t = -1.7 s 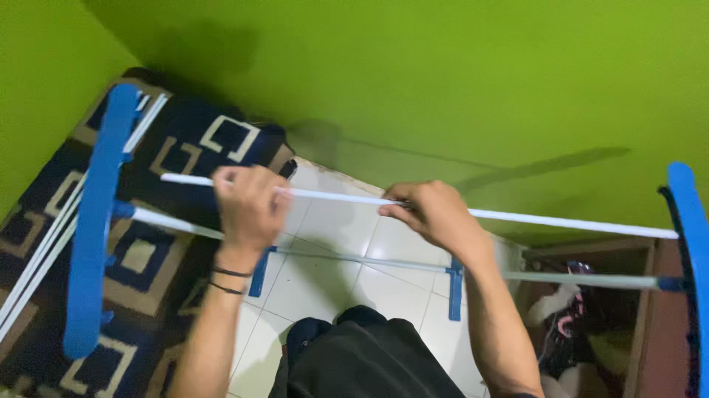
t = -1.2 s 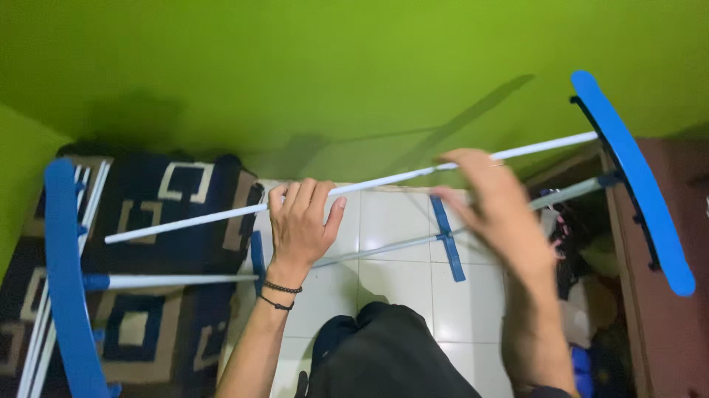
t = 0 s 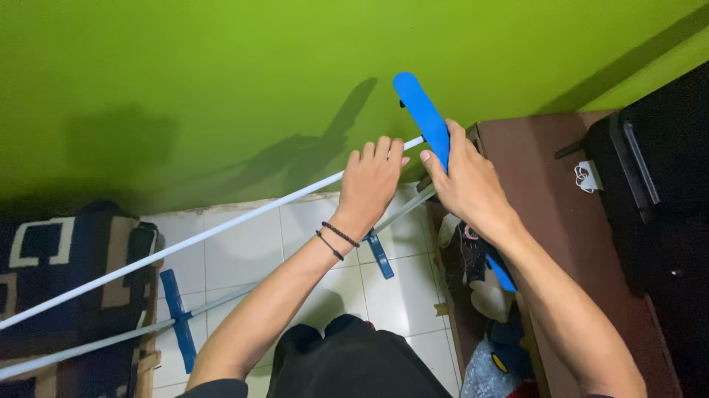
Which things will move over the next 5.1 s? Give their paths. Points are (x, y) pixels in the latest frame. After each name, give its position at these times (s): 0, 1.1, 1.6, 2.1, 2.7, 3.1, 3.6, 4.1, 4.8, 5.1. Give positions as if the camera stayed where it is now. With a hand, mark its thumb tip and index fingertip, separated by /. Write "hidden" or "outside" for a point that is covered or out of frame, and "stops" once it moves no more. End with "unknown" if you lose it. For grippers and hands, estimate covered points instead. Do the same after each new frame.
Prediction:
long white rod: (211, 233) (212, 205) (208, 217) (213, 236) (213, 224) (217, 215) (219, 215) (221, 195) (210, 216) (216, 197)
left hand: (405, 160)/(391, 153) (394, 153)/(376, 153) (399, 144)/(369, 166) (400, 154)/(380, 162) (405, 144)/(374, 165) (404, 152)/(377, 164) (409, 146)/(374, 166) (400, 155)/(375, 162) (407, 144)/(373, 161) (400, 150)/(376, 154)
right hand: (426, 154)/(452, 120) (423, 156)/(441, 120) (421, 159)/(437, 123) (419, 159)/(434, 131) (419, 161)/(433, 126) (419, 162)/(436, 128) (422, 163)/(437, 132) stops

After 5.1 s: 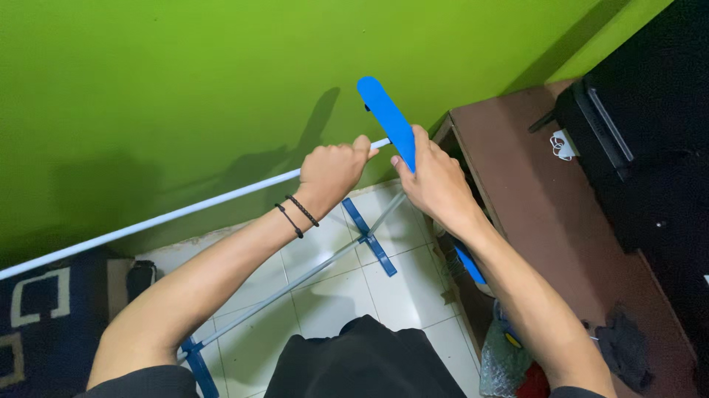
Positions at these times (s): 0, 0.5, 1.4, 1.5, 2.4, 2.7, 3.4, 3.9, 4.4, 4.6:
long white rod: (188, 209) (181, 217) (195, 181) (193, 185) (235, 233) (233, 261) outside outside outside outside
blue curved plastic rack bracket: (419, 171) (424, 172) (424, 171) (424, 170) (400, 187) (400, 187) hidden hidden hidden hidden
left hand: (374, 151)/(351, 156) (378, 141)/(345, 156) (377, 158)/(353, 158) (379, 162)/(354, 163) (328, 218)/(301, 222) (291, 257)/(277, 257) outside outside unknown
right hand: (395, 159)/(410, 131) (395, 162)/(410, 137) (399, 160)/(415, 134) (398, 158)/(413, 135) (376, 172)/(379, 123) (309, 251)/(297, 205) (225, 330)/(224, 320) outside outside unknown

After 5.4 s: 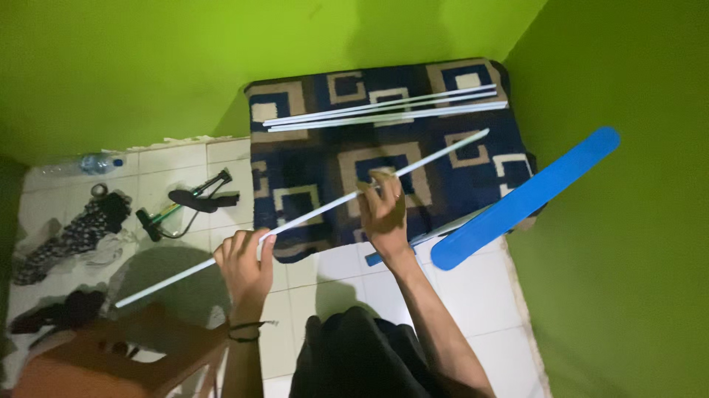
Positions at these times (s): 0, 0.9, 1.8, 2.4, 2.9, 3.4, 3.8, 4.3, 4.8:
long white rod: (316, 212) (352, 95) (359, 89) hidden hidden hidden hidden hidden hidden
blue curved plastic rack bracket: (530, 197) (530, 197) (530, 197) (530, 197) (530, 197) (530, 197) (530, 197) (525, 152) (505, 160)
bundle of white rods: (382, 112) (382, 112) (366, 98) stops
left hand: (272, 237)/(268, 231) (319, 101)/(323, 95) (338, 96)/(332, 78) (334, 96)/(335, 79) (335, 115)/(322, 89) (385, 175)/(383, 178) (432, 150)/(444, 145) (553, 135)/(541, 100) (528, 163)/(577, 112)
right hand: (360, 197)/(358, 187) (354, 119)/(372, 93) (334, 130)/(360, 110) (338, 130)/(360, 111) (354, 126)/(361, 118) (389, 184)/(387, 178) (481, 198)/(482, 190) (465, 177)/(468, 178) (473, 169)/(477, 164)

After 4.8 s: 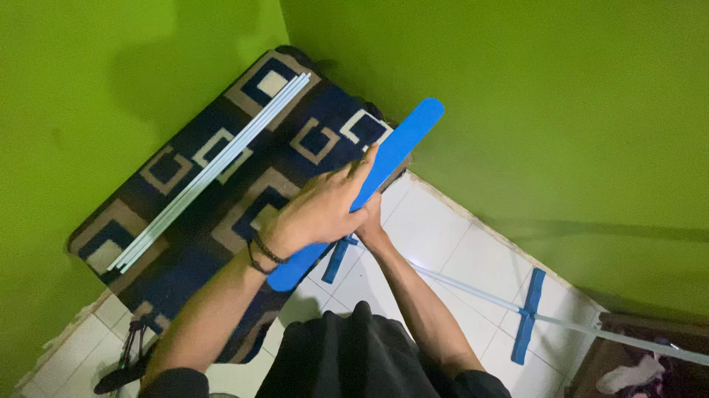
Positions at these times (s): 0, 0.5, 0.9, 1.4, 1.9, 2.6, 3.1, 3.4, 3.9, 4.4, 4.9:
blue curved plastic rack bracket: (354, 193) (349, 180) (350, 179) (353, 171) (350, 171) (354, 165) (355, 166) (354, 165) (352, 156) (358, 159) (357, 163)
left hand: (369, 204)/(372, 136) (361, 194)/(391, 158) (373, 186)/(361, 144) (365, 188)/(364, 156) (373, 172)/(348, 153) (370, 171)/(345, 158) (372, 175)/(348, 155) (366, 184)/(362, 144) (376, 172)/(358, 146) (365, 179)/(365, 143) (376, 166)/(351, 149)
right hand: (343, 195)/(343, 188) (347, 191)/(341, 186) (349, 184)/(348, 177) (344, 180)/(339, 178) (346, 181)/(346, 169) (343, 178)/(347, 167) (347, 176)/(348, 166) (346, 175)/(345, 172) (350, 169)/(342, 169) (348, 174)/(349, 179) (344, 177)/(348, 163)

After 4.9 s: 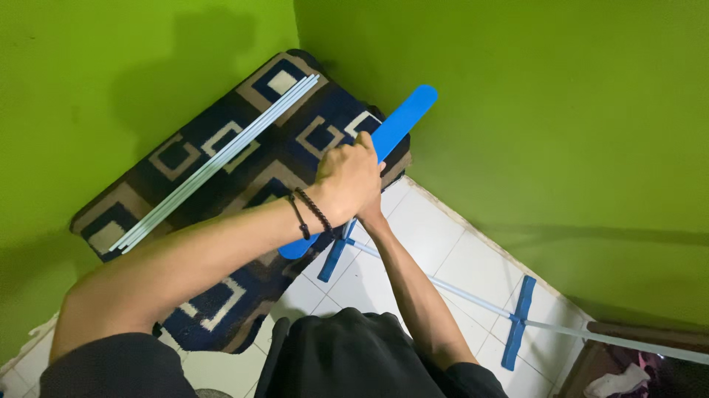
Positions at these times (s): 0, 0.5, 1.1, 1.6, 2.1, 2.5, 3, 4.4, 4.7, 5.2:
blue curved plastic rack bracket: (363, 163) (367, 155) (361, 142) (326, 129) (281, 151) (252, 200) (204, 234) (121, 199) (109, 186) (111, 188)
left hand: (382, 165)/(358, 149) (378, 175)/(366, 144) (379, 159)/(361, 133) (336, 142)/(313, 133) (288, 156)/(284, 163) (252, 199)/(256, 200) (209, 240)/(211, 235) (149, 251)/(130, 252) (146, 253)/(133, 253) (146, 256)/(133, 256)
right hand: (346, 178)/(350, 165) (350, 178)/(350, 186) (353, 175)/(352, 185) (351, 176)/(359, 190) (355, 175)/(357, 185) (375, 175)/(353, 175) (257, 247)/(262, 216) (159, 190)/(137, 175) (147, 175)/(128, 161) (142, 172)/(126, 164)

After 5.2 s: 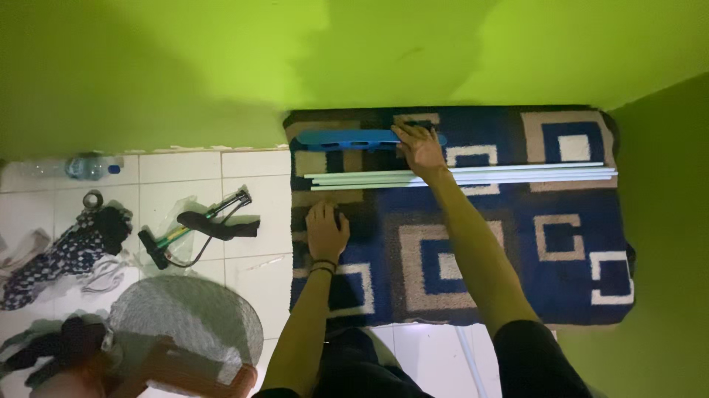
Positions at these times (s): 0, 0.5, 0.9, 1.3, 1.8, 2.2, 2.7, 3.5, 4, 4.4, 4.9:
left hand: (341, 215)/(332, 204) (339, 214)/(331, 202) (340, 214)/(331, 204) (333, 209)/(328, 204) (428, 304)/(424, 298) outside outside outside outside outside outside
right hand: (400, 144)/(394, 125) (395, 137)/(394, 116) (400, 168)/(409, 148) (430, 295)/(432, 283) (517, 386)/(517, 379) outside outside outside outside outside outside

